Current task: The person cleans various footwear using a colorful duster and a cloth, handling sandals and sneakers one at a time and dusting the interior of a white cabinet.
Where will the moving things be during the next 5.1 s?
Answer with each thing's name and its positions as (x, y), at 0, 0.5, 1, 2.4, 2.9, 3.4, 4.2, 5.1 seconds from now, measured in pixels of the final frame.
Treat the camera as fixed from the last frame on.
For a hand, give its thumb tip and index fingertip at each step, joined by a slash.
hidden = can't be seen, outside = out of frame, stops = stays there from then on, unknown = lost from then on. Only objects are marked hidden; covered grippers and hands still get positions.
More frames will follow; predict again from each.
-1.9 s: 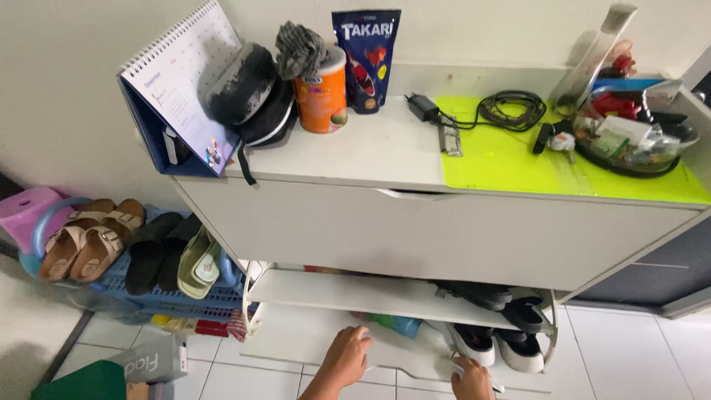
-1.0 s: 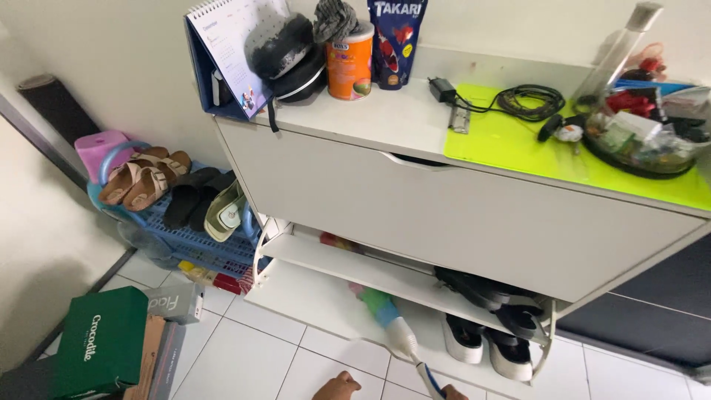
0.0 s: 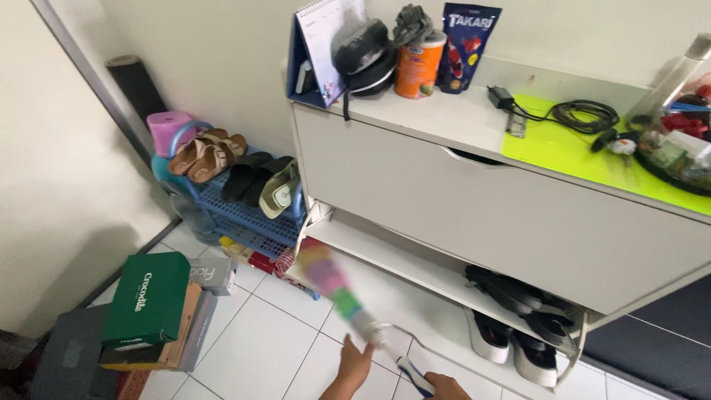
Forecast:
rainbow feather duster: (348, 306) (316, 320) (335, 275) (351, 296) (343, 298) (353, 300) (356, 299) (319, 296)
black sandal with buckle: (500, 290) (500, 290) (500, 290) (486, 291) (481, 286) (485, 288) (489, 294) (401, 301)
left hand: (374, 338)/(345, 327) (338, 311)/(352, 317) (371, 294)/(383, 300) (402, 314)/(393, 315) (396, 317)/(386, 321) (405, 318)/(395, 322) (408, 313)/(400, 317) (363, 307)/(362, 314)
right hand: (423, 395)/(425, 380) (453, 398)/(444, 382) (431, 351)/(432, 356) (502, 304)/(492, 317) (493, 292)/(486, 301) (502, 296)/(492, 302) (502, 301)/(510, 307) (438, 331)/(432, 312)

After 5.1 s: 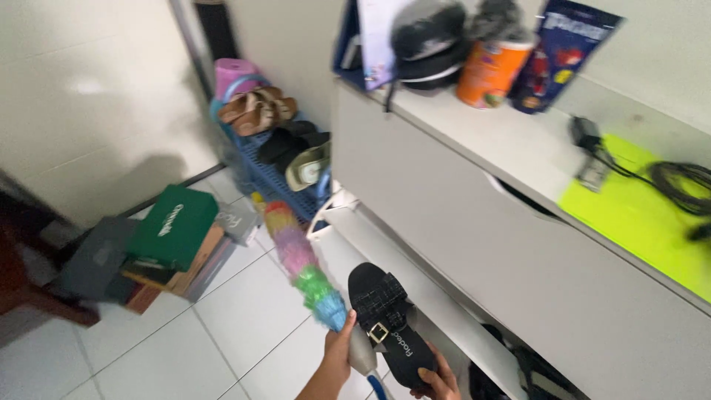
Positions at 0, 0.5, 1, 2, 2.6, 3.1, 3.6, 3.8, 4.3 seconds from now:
rainbow feather duster: (313, 286) (234, 263) (181, 238) (168, 184) (226, 125) (252, 126) (253, 146) (249, 163) (298, 257)
black sandal with buckle: (391, 324) (299, 299) (239, 269) (247, 178) (318, 139) (311, 138) (299, 133) stops
left hand: (352, 313)/(351, 319) (269, 304)/(274, 305) (212, 278)/(216, 282) (212, 195)/(215, 206) (250, 149)/(252, 156) (268, 152)/(269, 162) (272, 177)/(278, 182) (266, 195)/(277, 202) (292, 315)/(301, 308)
right hand: (423, 369)/(425, 344) (345, 345)/(348, 306) (266, 299)/(278, 288) (262, 193)/(276, 201) (328, 154)/(335, 165) (324, 166)/(337, 173) (274, 204)/(290, 197) (252, 246)/(273, 244) (266, 387)/(274, 385)

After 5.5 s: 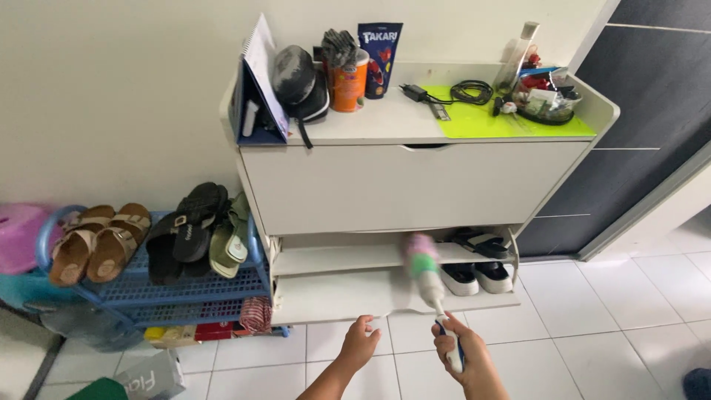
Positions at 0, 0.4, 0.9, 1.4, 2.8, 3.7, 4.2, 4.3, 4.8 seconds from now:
rainbow feather duster: (423, 267) (448, 275) (430, 275) (420, 261) (416, 253) (412, 252) (410, 250) (409, 254) (418, 248)
black sandal with beige straps: (480, 242) (480, 242) (480, 242) (480, 242) (478, 248) (472, 252) (473, 249) (466, 256) (387, 292)
left hand: (379, 331)/(370, 318) (428, 344)/(416, 329) (427, 336)/(421, 328) (446, 307)/(439, 284) (458, 300)/(448, 287) (448, 289)/(447, 281) (446, 279)/(434, 272) (434, 277)/(429, 274) (398, 298)/(377, 294)
right hand: (448, 322)/(443, 314) (468, 342)/(465, 328) (469, 337)/(458, 326) (471, 317)/(463, 303) (482, 258)/(480, 267) (487, 268)/(483, 271) (493, 269)/(486, 270) (483, 280)/(474, 279) (419, 334)/(409, 333)

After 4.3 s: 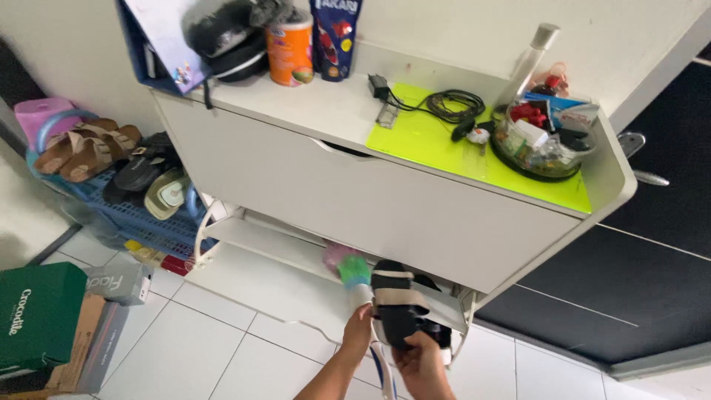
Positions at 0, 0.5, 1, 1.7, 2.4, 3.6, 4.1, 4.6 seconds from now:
rainbow feather duster: (354, 272) (170, 237) stops
black sandal with beige straps: (397, 302) (276, 300) (202, 322) (214, 230) (202, 160) (28, 272) (43, 291) (53, 301)
grey striped cloth: (271, 11) (271, 11) (271, 11) (271, 11) (287, 16) (20, 242) (6, 215) (68, 214)
left hand: (369, 309)/(372, 304) (275, 313)/(272, 299) (202, 335)/(202, 318) (192, 239)/(196, 224) (182, 175)/(182, 149) (26, 290)/(26, 264) (29, 318)/(31, 283) (40, 323)/(46, 291)
right hand: (411, 338)/(406, 332) (299, 361)/(297, 354) (229, 355)/(239, 342) (255, 215)/(250, 226) (285, 36)/(298, 1) (61, 243)/(37, 237) (37, 219)/(20, 205) (94, 218)/(76, 204)

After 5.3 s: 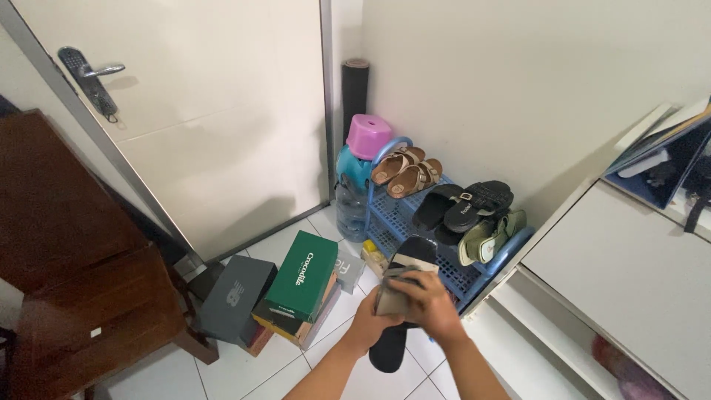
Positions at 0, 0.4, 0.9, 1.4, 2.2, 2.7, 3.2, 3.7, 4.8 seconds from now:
black sandal with beige straps: (402, 300) (388, 290) (398, 286) (360, 266) (374, 272) (374, 271) (390, 280) (385, 289) (374, 298)
grey striped cloth: (397, 278) (379, 296) (381, 294) (370, 303) (388, 304) (373, 321) (372, 282) (388, 264) (401, 246)
left hand: (402, 317)/(398, 290) (396, 315)/(384, 287) (401, 316)/(392, 284) (354, 278)/(346, 261) (370, 277)/(383, 268) (373, 293)/(381, 279) (391, 330)/(394, 306) (384, 331)/(391, 307) (369, 336)/(373, 311)
right hand: (411, 303)/(395, 284) (394, 315)/(375, 305) (398, 305)/(375, 288) (389, 325)/(368, 315) (377, 319)/(386, 290) (389, 333)/(376, 322) (390, 294)/(380, 278) (397, 280)/(388, 261) (406, 262)/(393, 241)

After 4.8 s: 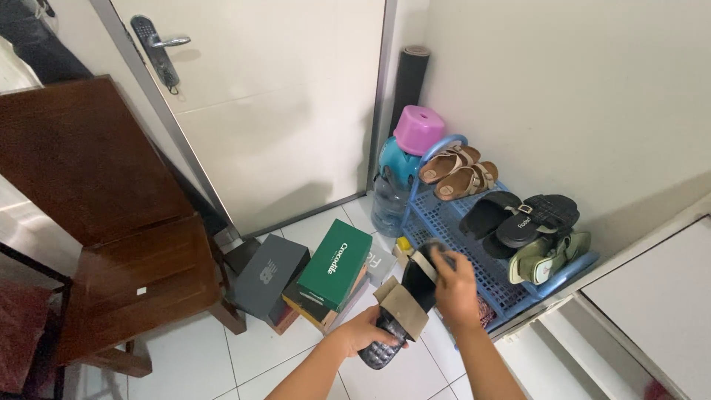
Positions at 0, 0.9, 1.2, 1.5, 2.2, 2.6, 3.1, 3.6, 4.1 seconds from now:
black sandal with buckle: (537, 220) (537, 220) (537, 220) (537, 220) (532, 221) (523, 235) stops
black sandal with beige straps: (404, 306) (424, 250) (442, 226) (476, 208) (485, 210) stops
grey striped cloth: (438, 254) (458, 269) (478, 241) (506, 234) (558, 258) outside outside outside outside
left hand: (394, 343)/(401, 318) (422, 276)/(423, 259) (439, 252)/(438, 232) (454, 239)/(463, 205) (543, 221)/(561, 198) (666, 317)/outside outside outside outside
right hand: (443, 273)/(432, 249) (466, 262)/(467, 251) (487, 236)/(486, 227) (518, 232)/(520, 225) (556, 263)/(564, 258) outside outside outside outside

